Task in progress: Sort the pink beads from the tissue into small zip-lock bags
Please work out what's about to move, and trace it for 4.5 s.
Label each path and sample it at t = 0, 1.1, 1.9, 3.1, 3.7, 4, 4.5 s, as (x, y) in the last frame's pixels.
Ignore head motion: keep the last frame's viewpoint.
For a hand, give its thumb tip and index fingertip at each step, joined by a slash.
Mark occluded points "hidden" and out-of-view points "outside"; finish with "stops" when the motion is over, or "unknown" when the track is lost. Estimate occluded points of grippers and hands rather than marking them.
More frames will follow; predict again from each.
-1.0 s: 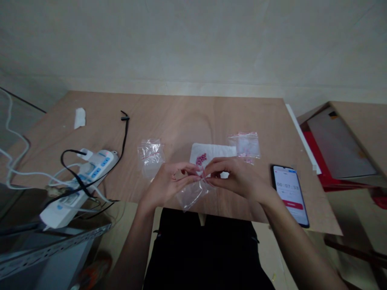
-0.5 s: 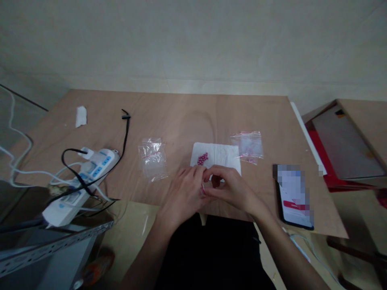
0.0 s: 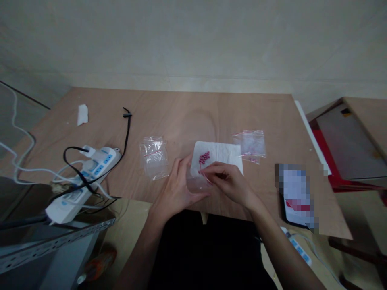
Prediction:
small clear zip-lock bag: (198, 182) (197, 179) (188, 180) (199, 170) (200, 172) (199, 172) (189, 171)
left hand: (207, 191)/(196, 156) (204, 177)/(199, 174) (197, 179)/(191, 177) (211, 170)/(206, 165) (211, 172)/(207, 168) (211, 171)/(207, 166) (210, 170)/(188, 162)
right hand: (206, 176)/(197, 176) (211, 164)/(207, 162) (211, 153)/(207, 155) (204, 167)/(203, 163) (208, 167)/(203, 173) (208, 164)/(203, 169) (212, 152)/(209, 153)

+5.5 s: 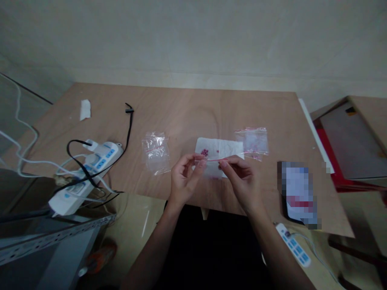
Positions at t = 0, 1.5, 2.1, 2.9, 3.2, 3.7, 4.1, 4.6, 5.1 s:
small clear zip-lock bag: (211, 168) (213, 175) (254, 142) stops
small clear zip-lock bag: hidden hidden (156, 155) (191, 168) (195, 166) (191, 174) (187, 173) (184, 173) (184, 174)
left hand: (205, 160)/(202, 162) (210, 171)/(214, 173) (153, 154)/(151, 150) (188, 167)/(193, 167) (213, 190)/(199, 147) (204, 176)/(196, 165) (199, 176)/(190, 165) (196, 176)/(189, 164) (196, 176)/(189, 165)
right hand: (219, 162)/(219, 165) (219, 170)/(213, 171) (266, 131)/(272, 129) (204, 160)/(199, 162) (200, 172)/(195, 162) (213, 159)/(209, 157) (208, 152)/(201, 149) (212, 150)/(208, 144) (209, 151)/(207, 150)

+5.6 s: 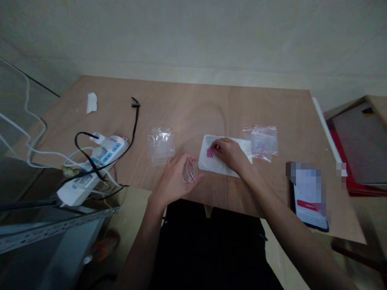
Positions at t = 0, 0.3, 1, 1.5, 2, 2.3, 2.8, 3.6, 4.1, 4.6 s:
small clear zip-lock bag: (189, 170) (193, 167) (208, 166) (213, 163) (218, 169) (220, 168) (223, 168) (223, 169) (223, 168) (273, 140)
left hand: (201, 174)/(196, 162) (206, 170)/(199, 158) (223, 175)/(213, 153) (223, 175)/(211, 155) (213, 160)/(212, 161) (214, 159)/(211, 159) (220, 160)/(214, 164) (220, 167)/(220, 167) (220, 164)/(219, 165) (165, 147)/(149, 140)
right hand: (214, 149)/(211, 150) (212, 155)/(210, 152) (211, 163)/(205, 163) (222, 164)/(221, 166) (222, 168)/(227, 147) (229, 161)/(228, 165) (225, 163)/(225, 166) (223, 165)/(222, 165) (224, 161)/(222, 165) (286, 131)/(290, 119)

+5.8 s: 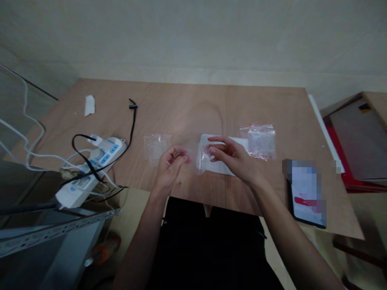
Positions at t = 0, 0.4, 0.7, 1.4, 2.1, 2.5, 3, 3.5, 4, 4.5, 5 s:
small clear zip-lock bag: (195, 156) (196, 159) (194, 159) (195, 159) (193, 157) (192, 157) (195, 157) (201, 173) (190, 168) stops
left hand: (189, 155)/(185, 154) (191, 147)/(185, 151) (189, 147)/(183, 153) (189, 149)/(184, 153) (184, 146)/(179, 150) (184, 146)/(182, 152) (190, 146)/(187, 153) (215, 182)/(212, 148) (205, 170)/(195, 163) stops
right hand: (209, 150)/(207, 143) (211, 160)/(211, 150) (204, 162)/(210, 155) (207, 159)/(205, 164) (203, 168)/(204, 168) (208, 165)/(209, 171) (207, 166)/(211, 171) (205, 174)/(202, 178) (213, 158)/(208, 156) (209, 152)/(207, 152) (212, 150)/(210, 153)

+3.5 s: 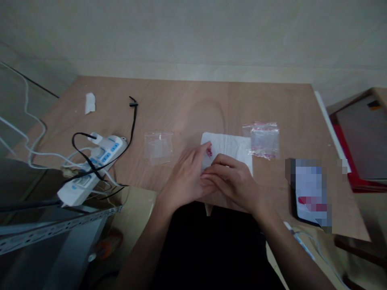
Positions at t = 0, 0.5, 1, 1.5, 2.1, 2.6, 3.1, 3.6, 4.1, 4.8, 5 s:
small clear zip-lock bag: (201, 172) (191, 167) (187, 169) (189, 168) (191, 168) (192, 167) (197, 164) (196, 165) (192, 164) (211, 167) (213, 166)
left hand: (216, 181)/(213, 147) (206, 169)/(195, 162) (203, 171)/(194, 164) (204, 170)/(196, 163) (205, 168)/(198, 163) (205, 168)/(198, 162) (208, 166)/(203, 159) (208, 164)/(203, 159) (208, 163)/(200, 158) (212, 165)/(208, 158) (208, 159)/(207, 158)
right hand: (205, 174)/(202, 178) (214, 157)/(208, 155) (210, 151)/(207, 151) (213, 148)/(211, 152) (216, 149)/(213, 151) (216, 149)/(213, 150) (209, 154)/(208, 154) (204, 157)/(201, 160) (216, 149)/(213, 150) (219, 163)/(217, 163) (223, 163)/(224, 152)

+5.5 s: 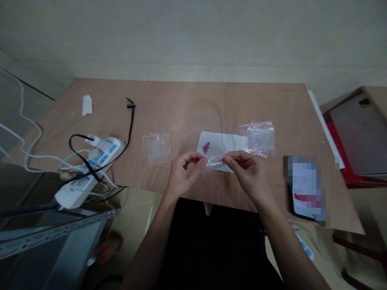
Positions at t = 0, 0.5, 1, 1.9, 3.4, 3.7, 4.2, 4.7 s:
small clear zip-lock bag: (214, 164) (211, 165) (213, 169) (216, 171) (258, 138) (258, 139) stops
small clear zip-lock bag: hidden hidden hidden hidden (155, 148) (156, 147) (170, 150) (207, 161)
left hand: (207, 160)/(205, 160) (206, 160)/(204, 161) (211, 164)/(210, 165) (216, 169)/(214, 167) (154, 149)/(156, 150) (161, 148)/(156, 146) (163, 147)/(169, 152) (195, 154)/(199, 164)
right hand: (222, 158)/(223, 160) (219, 161)/(220, 162) (215, 165)/(216, 165) (221, 165)/(220, 166) (245, 140)/(243, 135) (240, 142)/(237, 138) (230, 143)/(226, 138) (216, 156)/(219, 150)

